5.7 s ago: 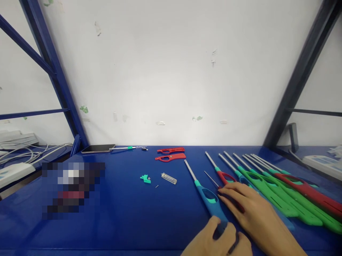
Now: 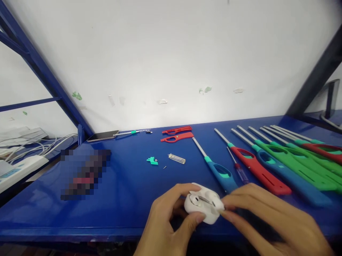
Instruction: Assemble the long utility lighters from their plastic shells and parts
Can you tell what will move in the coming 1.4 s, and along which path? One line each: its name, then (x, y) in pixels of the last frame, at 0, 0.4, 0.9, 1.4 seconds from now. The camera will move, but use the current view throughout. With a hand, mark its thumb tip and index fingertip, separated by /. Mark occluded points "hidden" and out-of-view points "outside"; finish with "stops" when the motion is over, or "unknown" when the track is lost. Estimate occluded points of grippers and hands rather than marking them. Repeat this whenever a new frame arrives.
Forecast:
left hand: (204, 212)/(204, 195) (202, 210)/(204, 193) (206, 212)/(204, 197) (195, 207)/(202, 204)

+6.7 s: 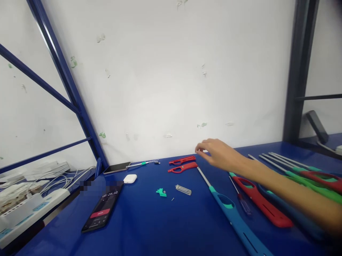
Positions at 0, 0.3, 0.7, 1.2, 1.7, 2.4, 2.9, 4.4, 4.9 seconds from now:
red lighter shell half: (184, 168) (185, 167) (180, 171) (175, 174) (186, 222) (193, 220) (194, 220) (177, 221) (185, 221)
metal lighter tube with green collar and wires: (143, 164) (143, 164) (143, 164) (143, 164) (143, 164) (143, 164) (142, 164) (165, 213) (166, 217)
right hand: (195, 157)/(196, 153) (195, 171)/(191, 165) (187, 177)/(183, 170) (189, 178)/(187, 177) (204, 230)/(197, 230) (199, 205)/(198, 206) (152, 166)/(151, 160) (192, 218)/(179, 194) (196, 216)/(184, 212)

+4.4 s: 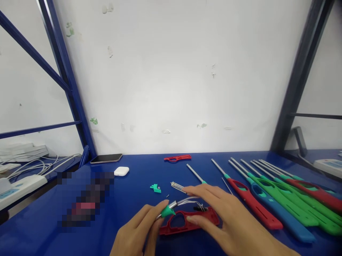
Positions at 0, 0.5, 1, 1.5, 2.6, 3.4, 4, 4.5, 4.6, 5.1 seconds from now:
red lighter shell half: (188, 221) (189, 222) (191, 220) (184, 205) stops
red lighter shell half: (178, 158) (178, 158) (178, 158) (178, 158) (185, 160) (188, 232) stops
metal lighter tube with green collar and wires: (168, 210) (168, 214) (157, 209) (154, 208) (153, 209) (151, 209) (151, 227) (152, 230) (152, 231) (152, 227)
left hand: (161, 218)/(170, 201) (162, 220)/(169, 210) (159, 213)/(161, 206) (155, 211)/(157, 205) (152, 209)/(160, 205) (154, 212)/(157, 204) (153, 231)/(159, 223) (154, 233)/(162, 229) (152, 234)/(161, 229) (158, 229)/(164, 222)
right hand: (191, 216)/(179, 191) (194, 215)/(181, 210) (197, 212)/(185, 193) (201, 202)/(190, 200) (190, 167)/(189, 168) (201, 245)/(188, 228) (202, 242)/(188, 225) (202, 241)/(191, 215) (202, 241)/(191, 218) (201, 242)/(190, 223)

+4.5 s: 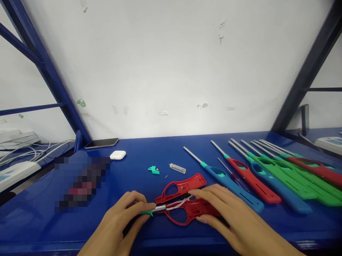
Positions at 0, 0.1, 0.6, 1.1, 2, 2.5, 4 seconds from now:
left hand: (151, 212)/(159, 207) (150, 212)/(159, 207) (155, 209)/(161, 202) (155, 209)/(164, 206) (152, 211)/(160, 213) (152, 210)/(160, 215) (153, 203)/(161, 189)
right hand: (200, 217)/(188, 194) (199, 217)/(189, 196) (199, 217)/(188, 201) (199, 217)/(189, 198) (199, 213)/(188, 192) (185, 191)/(185, 199) (195, 208)/(195, 213)

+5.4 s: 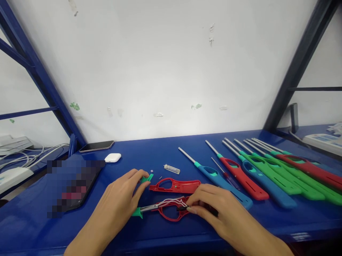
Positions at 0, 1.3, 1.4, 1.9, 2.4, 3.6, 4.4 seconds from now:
metal lighter tube with green collar and wires: (138, 211) (142, 211) (142, 211) (142, 210) (142, 211) (144, 210) (146, 207)
small green plastic trigger: (147, 178) (171, 205) (173, 208) (171, 210) (174, 207) (177, 209) (179, 211)
left hand: (145, 180)/(148, 180) (169, 199)/(174, 201) (171, 199)/(178, 203) (143, 216)/(167, 211) (155, 206)/(170, 213) (161, 205)/(167, 214) (161, 208)/(166, 218)

